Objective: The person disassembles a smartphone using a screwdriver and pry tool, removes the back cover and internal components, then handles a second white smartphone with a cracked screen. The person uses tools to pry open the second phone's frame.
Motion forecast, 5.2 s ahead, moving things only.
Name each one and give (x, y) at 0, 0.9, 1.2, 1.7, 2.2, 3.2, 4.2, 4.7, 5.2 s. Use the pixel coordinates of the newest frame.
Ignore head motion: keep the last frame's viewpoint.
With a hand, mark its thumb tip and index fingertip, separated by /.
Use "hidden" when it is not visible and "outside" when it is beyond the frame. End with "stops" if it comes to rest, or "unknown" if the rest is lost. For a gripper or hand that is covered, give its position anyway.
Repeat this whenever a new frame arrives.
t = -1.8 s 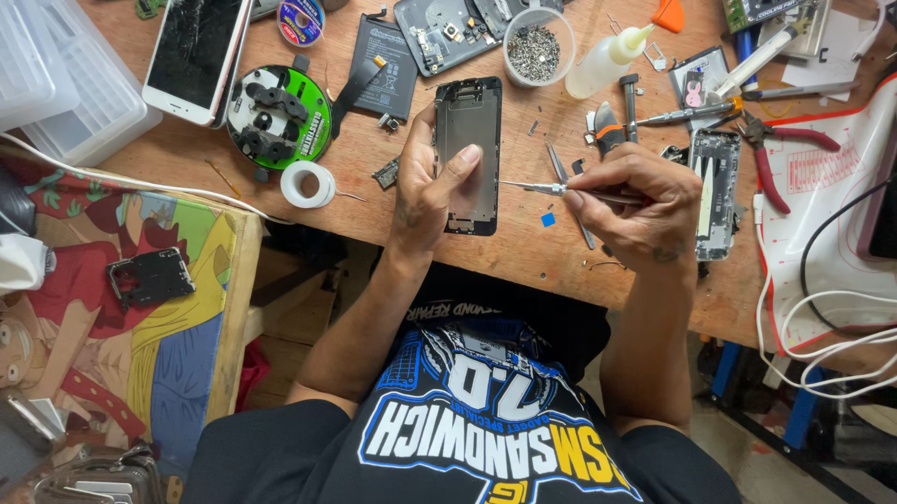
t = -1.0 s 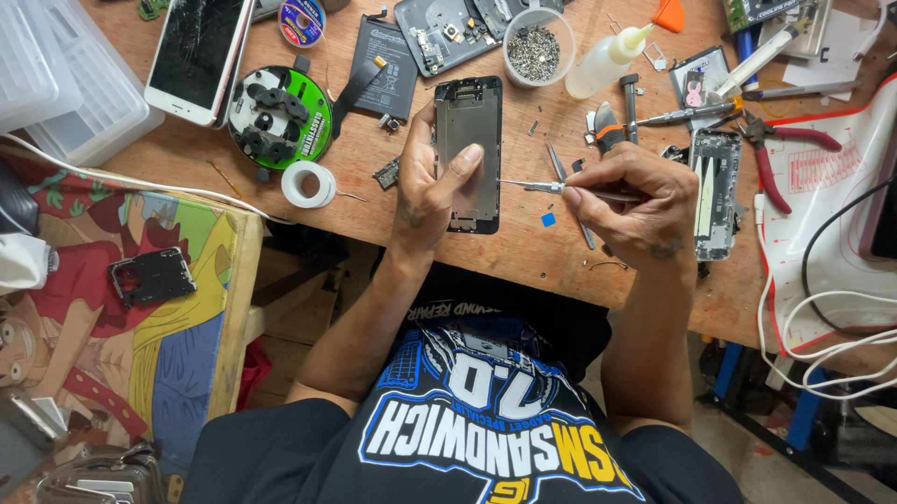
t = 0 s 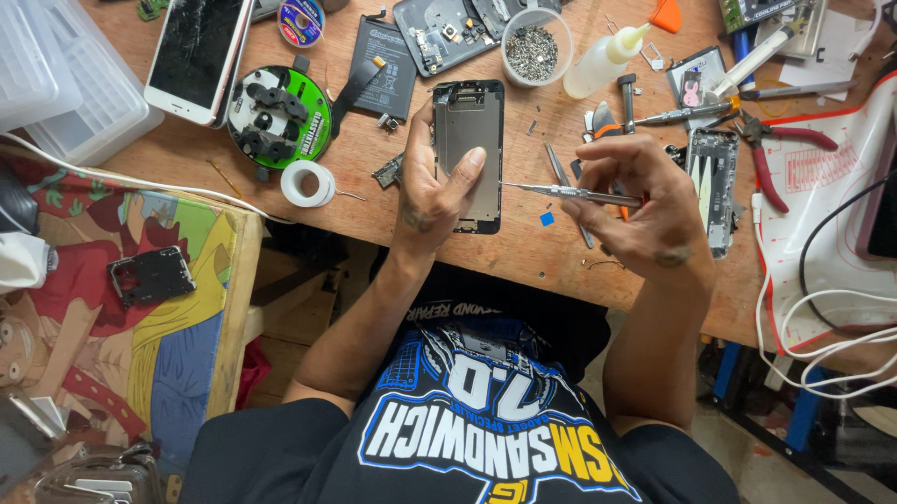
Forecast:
black phone display assembly with metal backplate: (468, 157) (468, 157) (471, 159) (441, 145) (411, 143) (434, 142) (437, 142) (461, 99) (474, 69)
silver precision screwdriver: (572, 193) (569, 190) (579, 185) (576, 134) (496, 177) (525, 62) (635, 14) (655, 31) (597, 151)
left hand: (479, 150)/(464, 107) (479, 152)/(463, 107) (480, 153)/(465, 106) (441, 145)/(417, 97) (411, 148)/(381, 108) (445, 163)/(401, 101) (447, 163)/(407, 101) (473, 122)/(429, 58) (492, 84)/(452, 17)
right hand: (565, 202)/(584, 150) (565, 204)/(569, 187) (571, 202)/(580, 183) (576, 155)/(576, 127) (484, 183)/(482, 167) (545, 70)/(542, 69) (596, 22)/(631, 14) (619, 32)/outside (592, 153)/(595, 136)

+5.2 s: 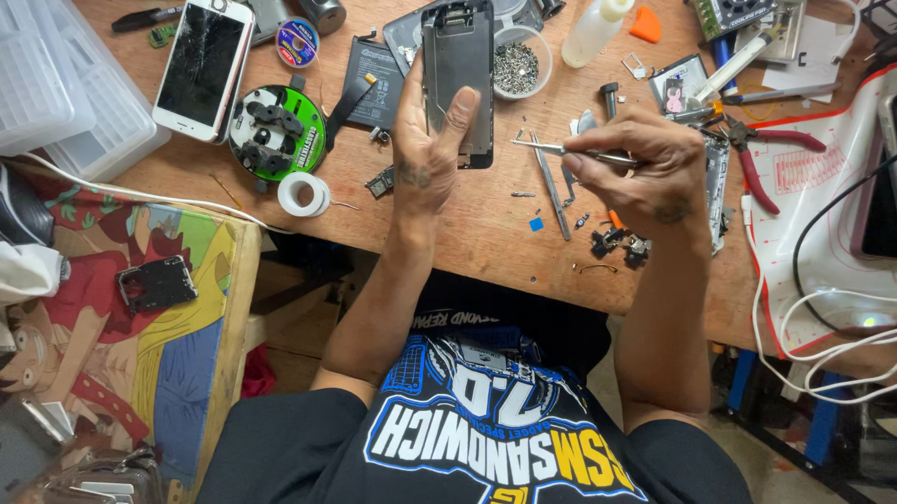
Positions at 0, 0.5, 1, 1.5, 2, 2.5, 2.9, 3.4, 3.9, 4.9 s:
black phone display assembly with metal backplate: (458, 84) (460, 94) (461, 96) (462, 97) (464, 97) (464, 97) (462, 96) (456, 94) (423, 83) (434, 86)
silver precision screwdriver: (575, 153) (558, 162) (557, 163) (557, 165) (557, 167) (553, 167) (558, 166) (563, 158) (567, 145) (547, 73)
left hand: (474, 96)/(439, 41) (479, 105)/(445, 51) (478, 108)/(446, 53) (482, 110)/(446, 52) (487, 109)/(443, 49) (486, 107)/(445, 49) (482, 106)/(442, 50) (477, 104)/(438, 52) (444, 91)/(402, 46) (449, 103)/(416, 49)
right hand: (570, 154)/(572, 139) (550, 166)/(553, 153) (552, 165)/(554, 153) (553, 167)/(556, 153) (546, 182)/(549, 157) (552, 173)/(549, 159) (551, 174)/(550, 157) (558, 171)/(561, 151) (555, 154)/(556, 146) (537, 75)/(547, 81)

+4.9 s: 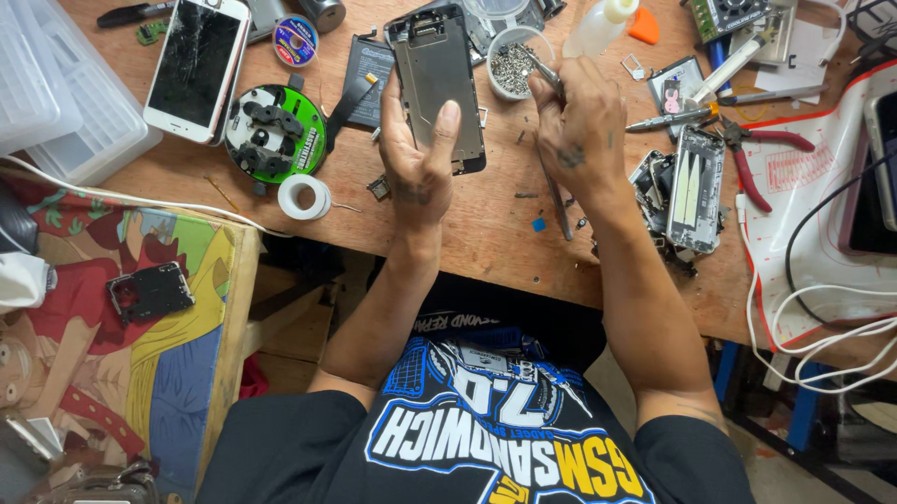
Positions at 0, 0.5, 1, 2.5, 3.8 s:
black phone display assembly with metal backplate: (436, 90) (435, 83) (457, 92) (479, 166) (486, 170)
silver precision screwdriver: (549, 77) (553, 64) (561, 118) (575, 140) (579, 149)
left hand: (452, 107)/(417, 52) (456, 127)/(408, 48) (465, 121)/(441, 82) (485, 131)/(495, 115) (496, 142)/(500, 124)
right hand: (539, 79)/(548, 85) (563, 88)/(550, 69) (526, 132)/(528, 143) (575, 144)/(585, 127) (584, 149)/(586, 150)

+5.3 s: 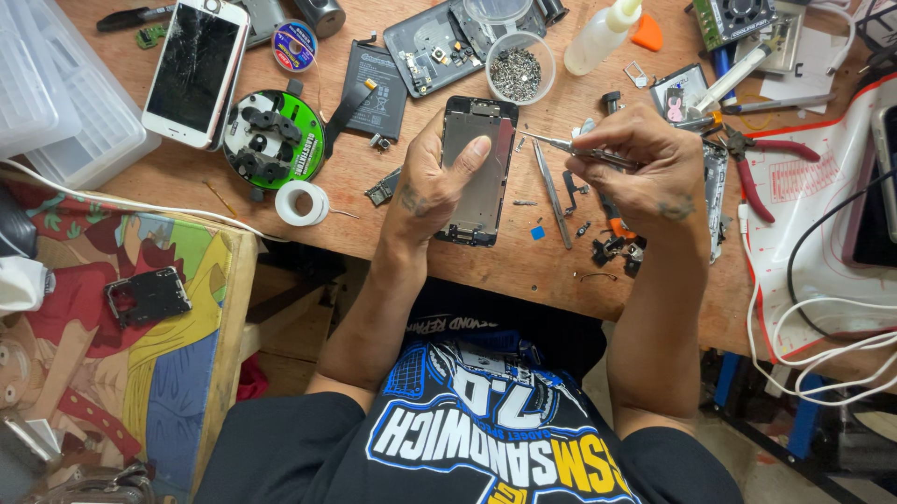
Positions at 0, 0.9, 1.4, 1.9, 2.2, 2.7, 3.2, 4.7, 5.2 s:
black phone display assembly with metal backplate: (478, 171) (481, 172) (479, 172) (459, 149) (458, 138) (459, 141) (462, 143) (470, 152) (468, 152)
silver precision screwdriver: (576, 150) (557, 146) (550, 133) (558, 93) (557, 97) (560, 157) (562, 158) (562, 172) (561, 167)
left hand: (488, 138)/(494, 124) (489, 146)/(498, 136) (486, 141)/(495, 130) (464, 146)/(456, 85) (471, 135)/(467, 99) (466, 133)/(468, 98) (470, 134)/(473, 99) (481, 146)/(484, 108) (478, 145)/(482, 108)
right hand: (567, 165)/(581, 145) (528, 134)/(534, 122) (533, 129)/(544, 134) (542, 90)/(539, 89) (568, 106)/(549, 83) (550, 159)/(558, 148) (551, 160)/(559, 153) (560, 166)/(556, 172) (553, 174)/(556, 159)

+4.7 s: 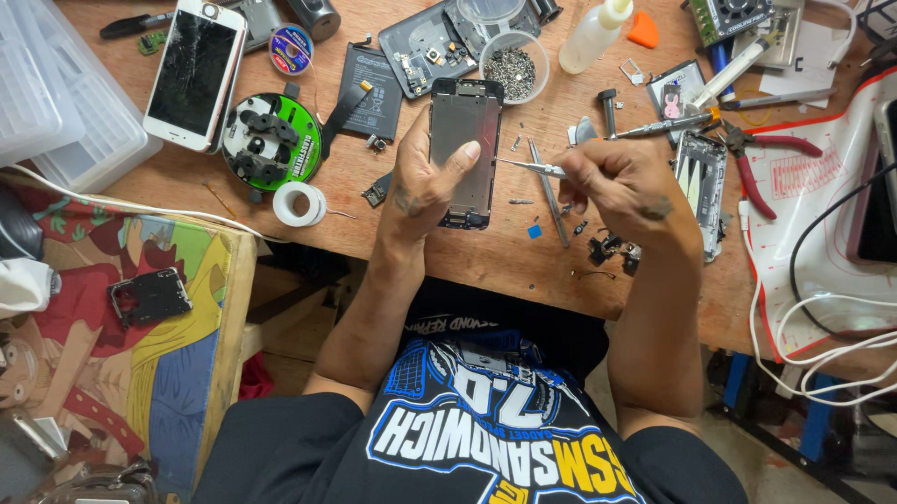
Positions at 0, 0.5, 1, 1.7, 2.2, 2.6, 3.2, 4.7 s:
black phone display assembly with metal backplate: (464, 153) (462, 152) (459, 150) (389, 126) (387, 126) (401, 120) (435, 107) (431, 115)
silver precision screwdriver: (556, 171) (555, 166) (560, 160) (503, 174) (485, 182) (547, 84) (550, 101) (544, 177)
left hand: (475, 146)/(477, 109) (471, 145)/(475, 109) (470, 141)/(471, 105) (384, 121)/(365, 90) (379, 120)/(362, 90) (410, 137)/(365, 84) (444, 117)/(431, 73) (433, 116)/(426, 77)
right hand: (554, 165)/(550, 171) (546, 173)/(549, 158) (548, 172)/(555, 150) (495, 183)/(488, 168) (482, 192)/(481, 180) (520, 81)/(530, 87) (555, 115)/(539, 79) (532, 190)/(535, 171)

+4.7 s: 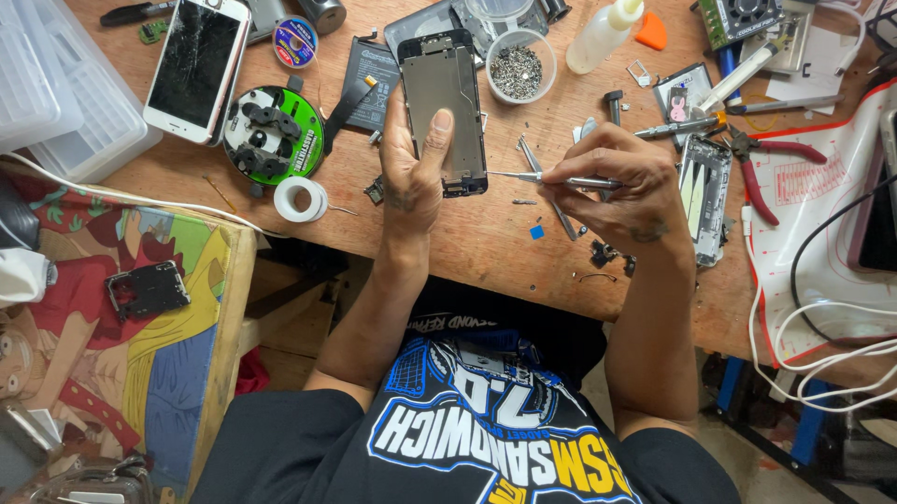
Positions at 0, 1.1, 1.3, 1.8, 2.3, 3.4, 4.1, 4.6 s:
silver precision screwdriver: (555, 179) (555, 180) (553, 182) (554, 181) (552, 180) (551, 183) (555, 181) (570, 153)
left hand: (445, 114)/(438, 75) (450, 116)/(444, 75) (450, 115)/(439, 74) (450, 114)/(439, 73) (445, 113)/(428, 68) (442, 114)/(430, 69) (445, 114)/(432, 70) (449, 135)/(438, 73)
right hand: (543, 192)/(546, 173) (548, 186)/(554, 171) (541, 185)/(546, 175) (545, 181)/(546, 175) (541, 193)/(542, 176) (536, 189)/(539, 172) (538, 191)/(543, 172) (563, 157)/(573, 143)

